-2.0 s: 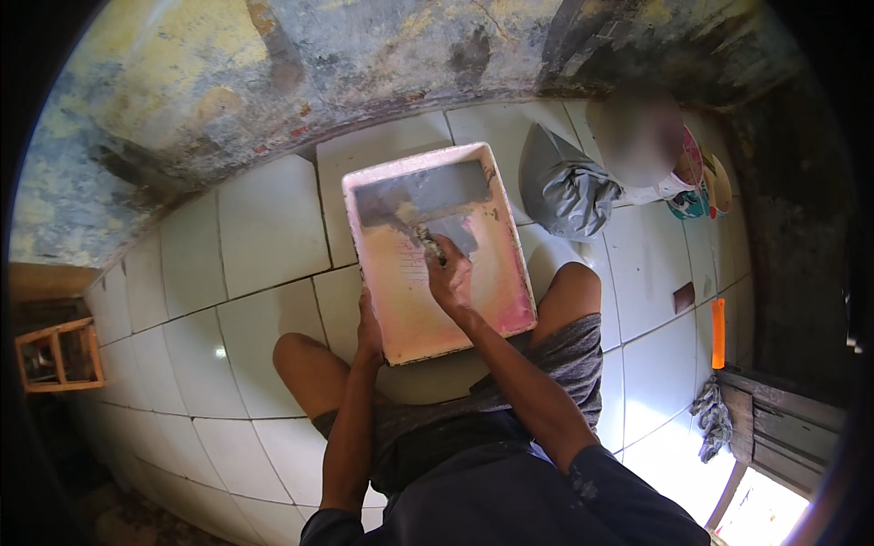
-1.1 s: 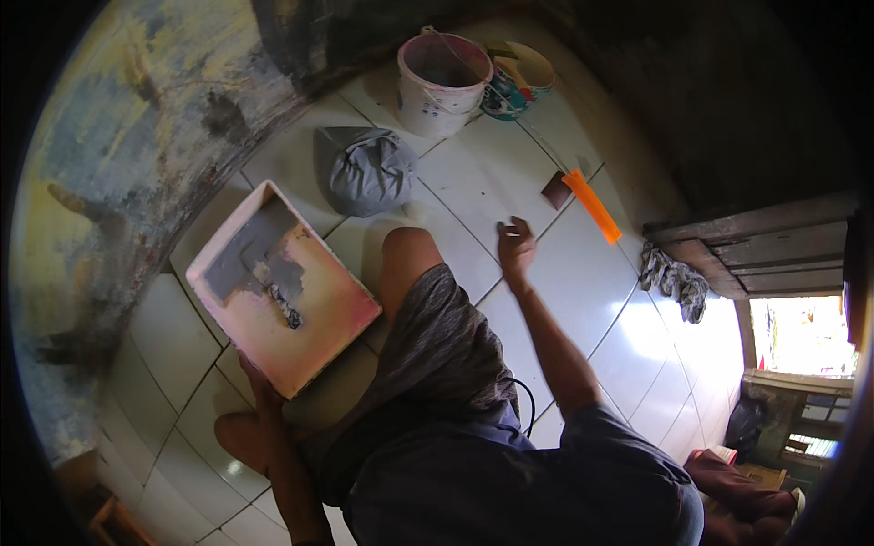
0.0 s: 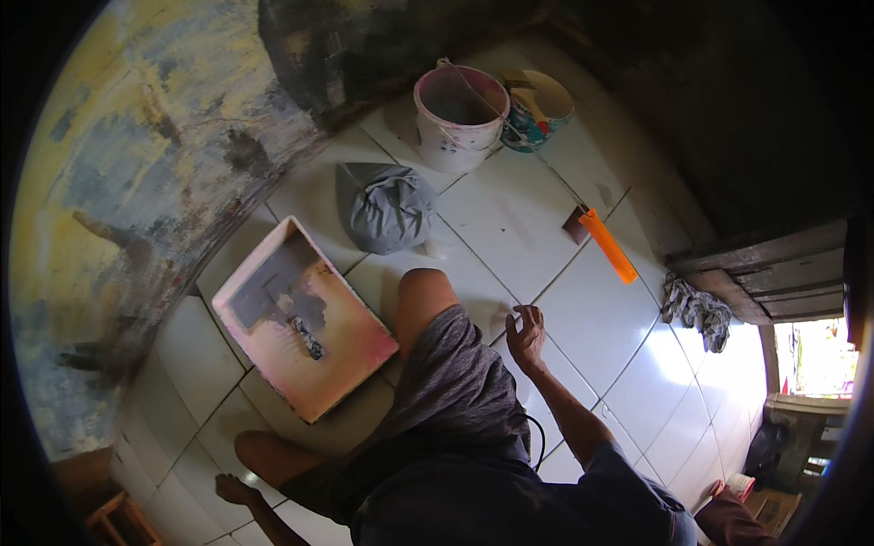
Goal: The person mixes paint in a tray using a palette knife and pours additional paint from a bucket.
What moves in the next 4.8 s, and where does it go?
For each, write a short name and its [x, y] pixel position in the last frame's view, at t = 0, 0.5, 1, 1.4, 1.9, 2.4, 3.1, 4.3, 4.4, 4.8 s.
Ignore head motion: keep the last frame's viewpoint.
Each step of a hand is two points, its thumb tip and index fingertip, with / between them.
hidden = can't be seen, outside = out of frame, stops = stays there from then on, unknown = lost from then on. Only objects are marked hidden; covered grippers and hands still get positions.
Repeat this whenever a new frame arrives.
paint-stained palette knife: [299, 326] [299, 326] [299, 326] [299, 326] [299, 326] [299, 326] [290, 314] [304, 298] [320, 283] [327, 279]
left hand: [221, 471]/[227, 470] [326, 506]/[326, 527] [331, 498]/[337, 516] [331, 498]/[334, 515] [337, 503]/[325, 523] stops
right hand: [514, 316]/[519, 312] [507, 310]/[520, 292] [505, 312]/[519, 291] [507, 311]/[520, 290] [467, 274]/[472, 263] [321, 351]/[325, 329] [311, 328]/[317, 318] [336, 310]/[334, 295] [341, 302]/[341, 286] [344, 299]/[344, 284]

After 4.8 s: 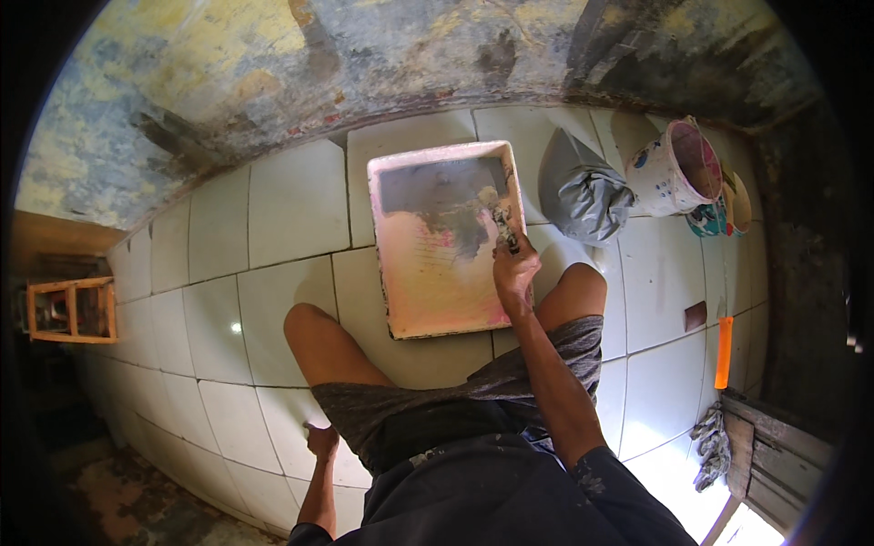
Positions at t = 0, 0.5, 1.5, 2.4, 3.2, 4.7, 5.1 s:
paint-stained palette knife: [500, 217] [470, 219] [502, 216] [469, 229] [450, 275] stops
long paint roller with orange handle: [727, 299] [727, 299] [727, 299] [727, 299] [727, 299] [727, 299] [723, 274]
left hand: [333, 421]/[300, 426] [332, 421]/[302, 425] [333, 420]/[302, 425] [333, 422]/[302, 425] [320, 406]/[298, 425] [375, 433]/[358, 443] [424, 457]/[407, 463]
right hand: [499, 244]/[506, 231] [490, 249]/[494, 233] [510, 247]/[518, 235] [492, 264]/[494, 247] [466, 280]/[474, 273] [718, 301]/[745, 273] [696, 330]/[701, 319]

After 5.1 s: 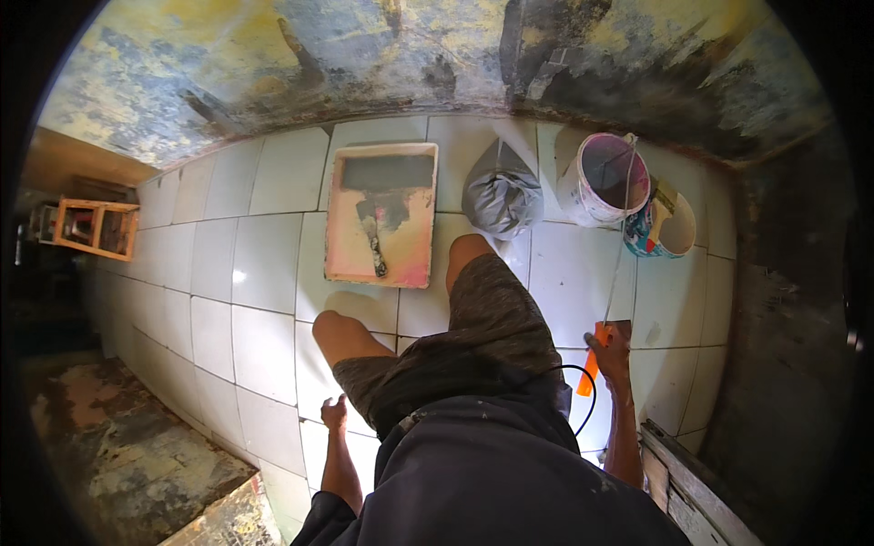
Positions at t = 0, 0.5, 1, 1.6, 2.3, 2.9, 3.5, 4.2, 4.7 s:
long paint roller with orange handle: [613, 280] [651, 240] [446, 170] [401, 238] [418, 250] [409, 247] stops
left hand: [341, 394]/[329, 398] [348, 382]/[335, 385] [380, 395]/[342, 380] [376, 399]/[344, 382] [371, 404]/[341, 385] [365, 405]/[345, 393] [395, 413]/[367, 402] [402, 412]/[367, 400] [379, 377]/[369, 370]
right hand: [588, 334]/[601, 327] [617, 326]/[629, 321] [517, 249]/[525, 235] [453, 288]/[459, 281] [460, 291]/[478, 275] [543, 258]/[564, 263] [605, 246]/[626, 241] [581, 293]/[582, 293] [538, 252]/[540, 242]

